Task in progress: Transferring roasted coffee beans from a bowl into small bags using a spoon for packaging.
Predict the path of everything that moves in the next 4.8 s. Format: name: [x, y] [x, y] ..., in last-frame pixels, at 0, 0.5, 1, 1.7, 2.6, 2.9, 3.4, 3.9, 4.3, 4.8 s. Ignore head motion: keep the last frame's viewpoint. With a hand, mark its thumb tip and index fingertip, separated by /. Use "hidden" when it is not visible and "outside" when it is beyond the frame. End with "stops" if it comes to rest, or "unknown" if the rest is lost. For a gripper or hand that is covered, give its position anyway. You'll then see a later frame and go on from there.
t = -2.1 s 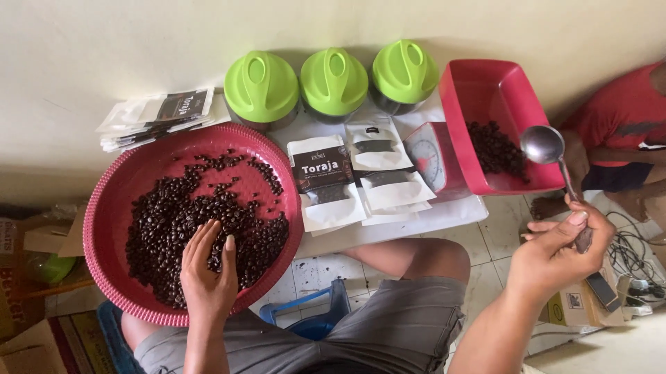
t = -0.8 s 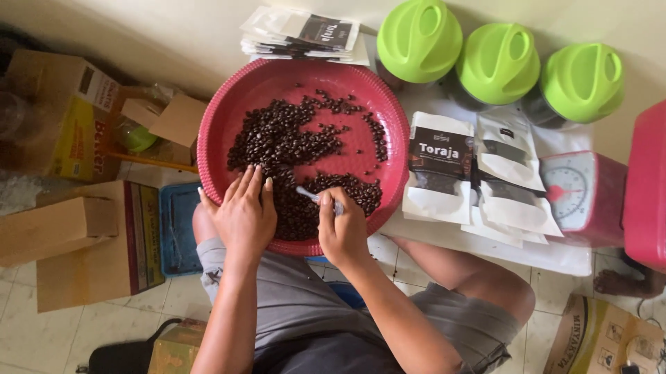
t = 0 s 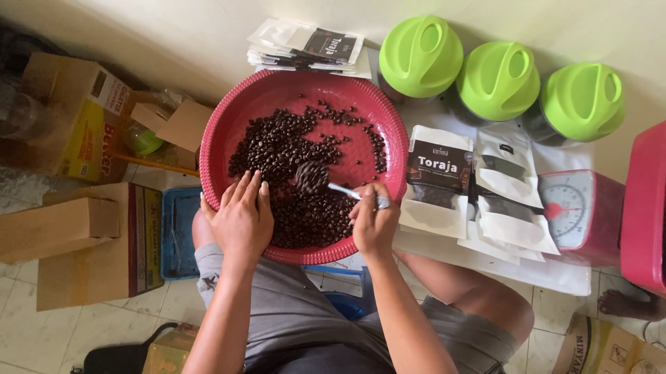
metal ladle spoon: [339, 188] [343, 185] [342, 185] [344, 180] stops

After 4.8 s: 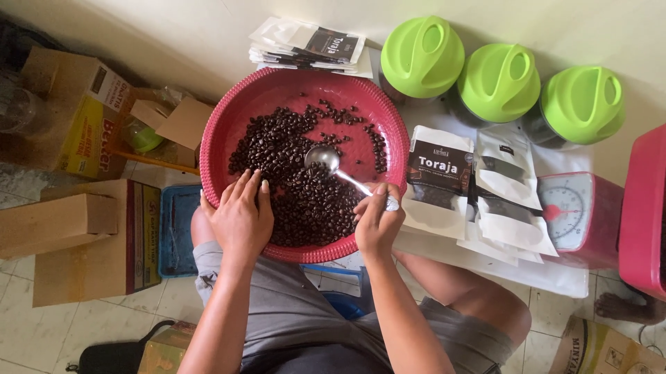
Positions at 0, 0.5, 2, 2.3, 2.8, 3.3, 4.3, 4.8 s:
metal ladle spoon: [344, 176] [343, 178] [578, 241] outside outside [407, 208] [338, 190] [344, 187]
left hand: [265, 183]/[259, 171] [265, 183]/[258, 171] [336, 199]/[328, 180] [334, 204]/[325, 179] [307, 197]/[301, 177] [274, 191]/[265, 176] [282, 196]/[276, 170] [289, 194]/[284, 176]
right hand: [384, 189]/[367, 197] [382, 188]/[367, 198] [646, 303]/[637, 299] outside outside [419, 235]/[416, 238] [370, 191]/[359, 198] [379, 193]/[366, 197]

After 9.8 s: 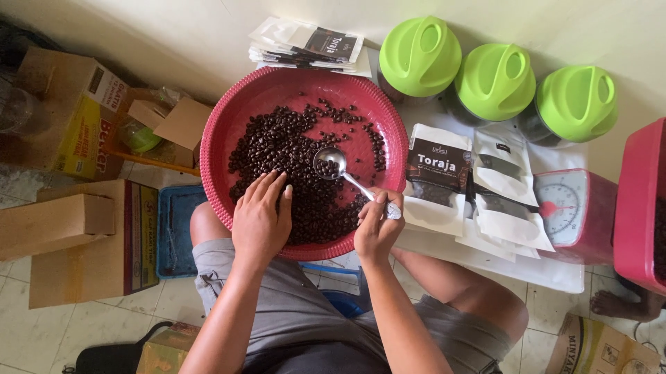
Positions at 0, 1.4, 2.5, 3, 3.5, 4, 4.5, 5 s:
metal ladle spoon: [351, 179] [352, 178] [430, 200] outside outside [412, 197] [318, 164] [340, 176]
left hand: [290, 190]/[285, 175] [291, 191]/[285, 177] [343, 205]/[338, 185] [344, 215]/[343, 190] [333, 211]/[334, 190] [282, 190]/[276, 172] [271, 172]/[266, 159] [270, 184]/[271, 161]
right hand: [384, 196]/[371, 198] [381, 197]/[374, 200] [471, 231]/[466, 230] outside outside [433, 227]/[424, 225] [332, 180]/[327, 183] [372, 181]/[362, 184]

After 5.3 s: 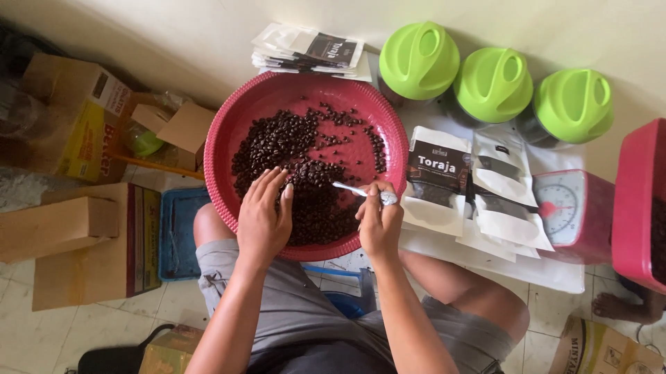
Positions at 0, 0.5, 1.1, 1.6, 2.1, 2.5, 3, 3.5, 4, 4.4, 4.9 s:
metal ladle spoon: [342, 186] [347, 183] [350, 178] stops

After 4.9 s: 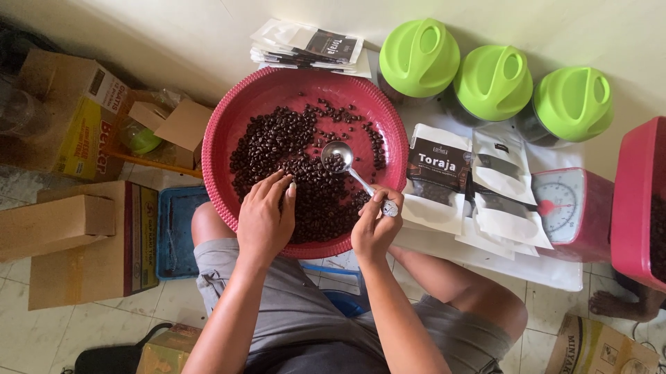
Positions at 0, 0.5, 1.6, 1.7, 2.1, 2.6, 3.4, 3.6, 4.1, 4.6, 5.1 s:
metal ladle spoon: [354, 173] [356, 174] [356, 173] [357, 173] [358, 173] [358, 175] [360, 176] [360, 177] [359, 174] [398, 188] outside
left hand: [294, 187]/[292, 177] [296, 187]/[294, 179] [297, 188]/[294, 181] [297, 188]/[294, 181] [298, 189]/[296, 181] [300, 192]/[295, 183] [302, 195]/[295, 185] [302, 194]/[295, 185] [302, 193]/[296, 184] [324, 194]/[319, 178] [364, 211]/[364, 189]
right hand: [379, 196]/[373, 197] [377, 195]/[374, 197] [376, 195]/[374, 195] [375, 193]/[375, 194] [376, 194]/[375, 195] [377, 194]/[376, 195] [376, 192]/[377, 192] [375, 192]/[374, 192] [375, 192]/[375, 192] [426, 220]/[422, 216] outside

